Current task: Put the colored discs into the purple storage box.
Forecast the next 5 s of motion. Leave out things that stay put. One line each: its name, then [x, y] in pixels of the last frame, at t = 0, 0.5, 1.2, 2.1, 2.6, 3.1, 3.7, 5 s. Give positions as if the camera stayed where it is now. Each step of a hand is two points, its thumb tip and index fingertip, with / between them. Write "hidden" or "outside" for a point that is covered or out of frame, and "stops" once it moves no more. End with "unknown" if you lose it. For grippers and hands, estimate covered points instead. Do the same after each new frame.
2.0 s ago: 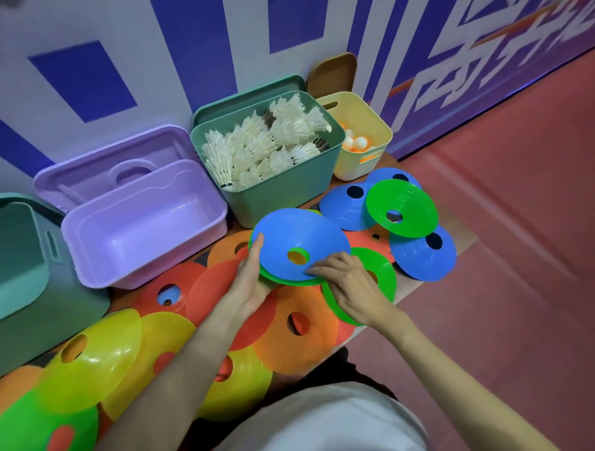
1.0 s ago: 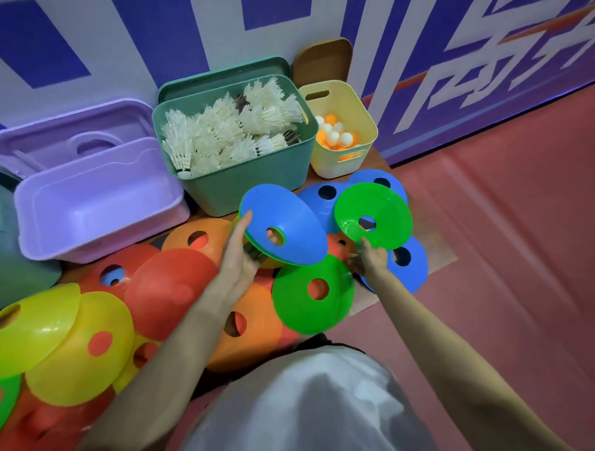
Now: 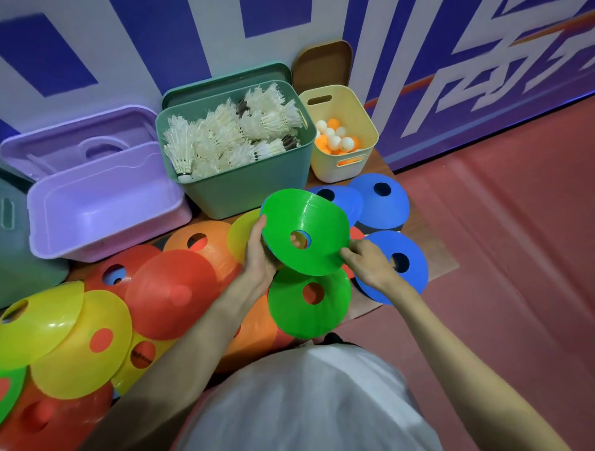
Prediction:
stack of blue and green discs: [301, 238] [296, 233] [298, 230] [289, 233] [295, 229] [272, 229] [258, 218] [308, 216]
green disc: [305, 232] [298, 228] [299, 224] [263, 218] hidden hidden hidden hidden
blue disc: [398, 266] [398, 266] [390, 265] [318, 216] [300, 224] [274, 226] [259, 215] hidden
blue disc: [337, 202] [337, 202] [337, 202] [337, 202] [337, 202] [337, 202] [325, 203] [309, 213]
left hand: [267, 217]/[288, 216] [259, 215]/[279, 215] [262, 209]/[282, 211] [256, 209]/[271, 210] [252, 208]/[278, 206] [234, 213]/[254, 209] [216, 204]/[234, 199] [265, 199]/[290, 198]
right hand: [341, 251]/[355, 259] [370, 283]/[386, 256] [379, 283]/[386, 257] [363, 206]/[343, 213] [329, 220]/[338, 197] [329, 215]/[323, 192] [316, 231]/[325, 188] [332, 216]/[345, 191]

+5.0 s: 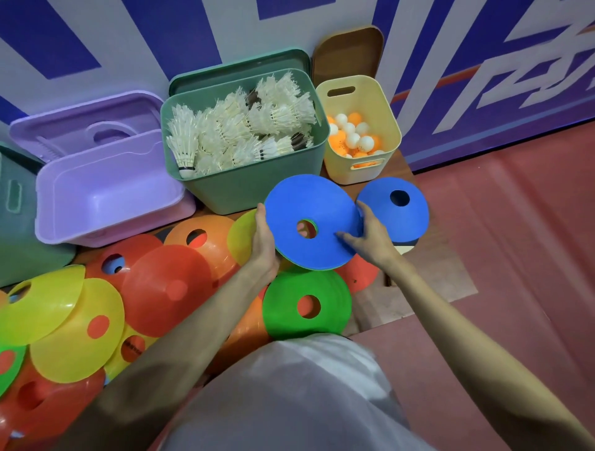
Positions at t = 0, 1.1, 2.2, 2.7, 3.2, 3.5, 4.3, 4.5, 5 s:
stack of blue and green discs: [310, 226] [271, 233] hidden [165, 297] [108, 291] [74, 277] [92, 186] [102, 181] [128, 195]
blue disc: [312, 221] [268, 232] hidden hidden hidden hidden hidden hidden hidden
blue disc: [396, 208] [340, 197] hidden [161, 296] [101, 290] [52, 288] hidden hidden hidden
green disc: [307, 305] [307, 305] [307, 305] [312, 302] [178, 238] [128, 223] [98, 178] [105, 175] [128, 192]
left hand: [264, 204]/[292, 205] [226, 217]/[248, 219] unknown
right hand: [337, 228]/[355, 200] [342, 229]/[356, 190] [301, 268]/[301, 251] [278, 322]/[304, 297] [150, 277]/[175, 249] [144, 240]/[139, 232] [125, 165]/[132, 156] [135, 161]/[139, 153] [159, 181]/[165, 173]

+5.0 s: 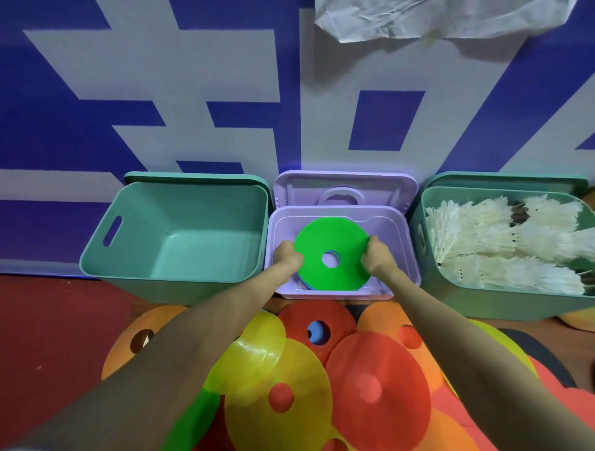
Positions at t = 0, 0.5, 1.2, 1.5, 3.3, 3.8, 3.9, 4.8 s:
red disc: [377, 389] [377, 389] [376, 396] [429, 394] [391, 339] hidden hidden hidden
yellow disc: [502, 349] [502, 349] [502, 349] [502, 349] [415, 371] [385, 373] [367, 365] [322, 370]
orange disc: [444, 435] [444, 435] [444, 435] [444, 435] [444, 435] [444, 435] [444, 435] [435, 403]
left hand: [297, 257]/[297, 255] [316, 266]/[325, 255] [367, 361]/[369, 334] [383, 349]/[376, 313] [381, 357]/[391, 354] [353, 372]/[371, 372] [334, 370]/[358, 371] [286, 376]/[302, 368]
right hand: [369, 254]/[371, 246] [387, 275]/[384, 257] [428, 402]/[430, 395] [496, 402]/[485, 394] [523, 404]/[533, 437] [491, 416]/[491, 400] [482, 438]/[479, 423] outside/[467, 426]

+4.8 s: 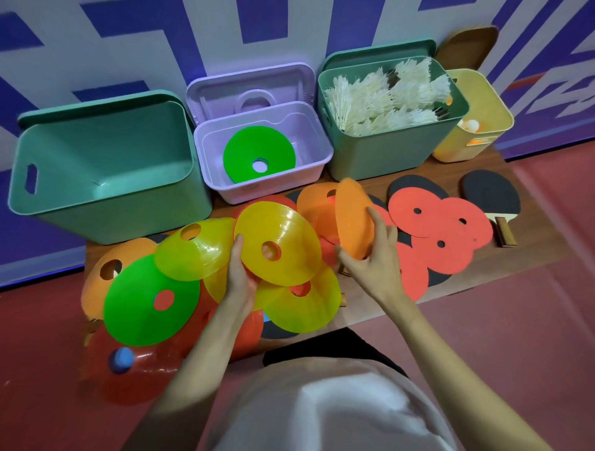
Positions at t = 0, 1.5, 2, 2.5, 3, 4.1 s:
orange disc: [354, 219] hidden hidden [220, 225] hidden hidden
orange disc: [320, 206] hidden hidden [274, 203] [244, 225] [188, 256]
yellow disc: [228, 284] [228, 284] [228, 284] [228, 284] [228, 284] [275, 228]

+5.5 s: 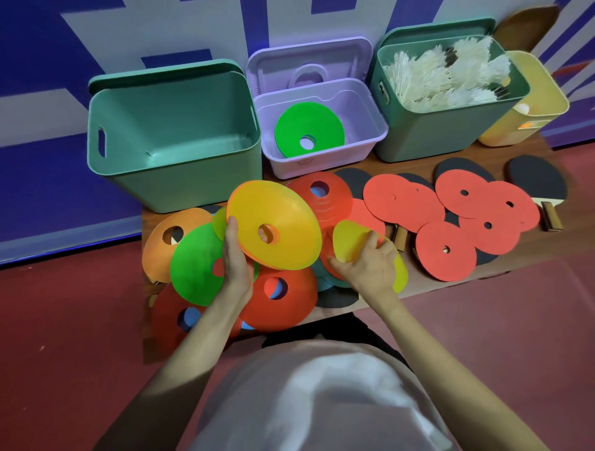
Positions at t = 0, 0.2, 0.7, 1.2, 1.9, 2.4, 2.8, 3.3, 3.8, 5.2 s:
yellow disc: [366, 254] [355, 205] [298, 210] [298, 210] [261, 215] [272, 204] hidden hidden hidden hidden
red disc: [322, 197] [322, 197] [322, 197] [322, 197] [329, 205] [334, 160] [311, 194] [320, 139] [312, 122] [305, 128]
yellow disc: [221, 222] [221, 222] [221, 222] [221, 222] [221, 222] [221, 222] [221, 222] [221, 222] [221, 222] [257, 226]
left hand: [235, 218]/[247, 212] [243, 209]/[253, 205] [246, 201]/[266, 193] [249, 199]/[275, 192] [219, 213]/[234, 204] [238, 188]/[248, 191] [268, 178]/[290, 176] [282, 108]/[305, 110] [286, 124]/[283, 121] [213, 226]/[218, 217]
right hand: [327, 258]/[372, 236] [337, 225]/[374, 195] [340, 199]/[344, 210] [333, 204]/[336, 179] [314, 228]/[319, 191] [370, 152]/[356, 142] [353, 166]/[352, 169] [364, 123]/[358, 117] [345, 104]/[343, 97] [276, 253]/[252, 210]

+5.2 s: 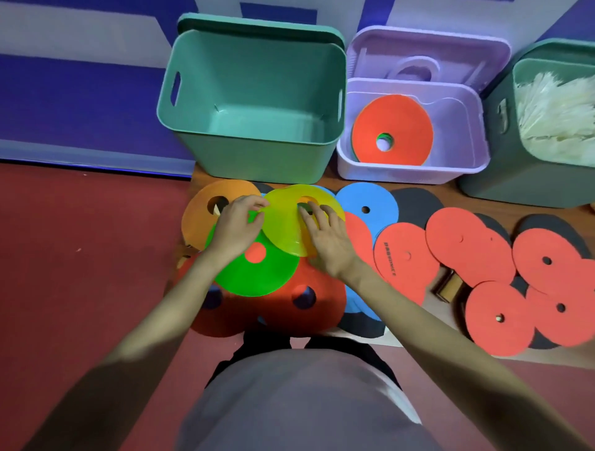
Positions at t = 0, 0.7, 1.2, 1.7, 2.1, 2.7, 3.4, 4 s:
yellow disc: [301, 219] [262, 208] [234, 222] [203, 229] [182, 218] [178, 215] hidden hidden
green disc: [254, 257] [254, 257] [254, 257] [256, 261] [299, 210] [229, 242] [236, 244] [240, 245]
left hand: [259, 214]/[268, 205] [242, 212]/[245, 205] [185, 203]/[223, 206] [153, 215]/[182, 211] [133, 210]/[159, 204] [203, 220]/[215, 218] [196, 227]/[216, 226] [204, 222]/[229, 223]
right hand: [313, 260]/[304, 207] [305, 212]/[288, 201] [300, 206]/[277, 212] [289, 246]/[296, 232] [349, 227]/[348, 225] [274, 240]/[281, 225] [321, 283]/[347, 273] [302, 277]/[333, 287]

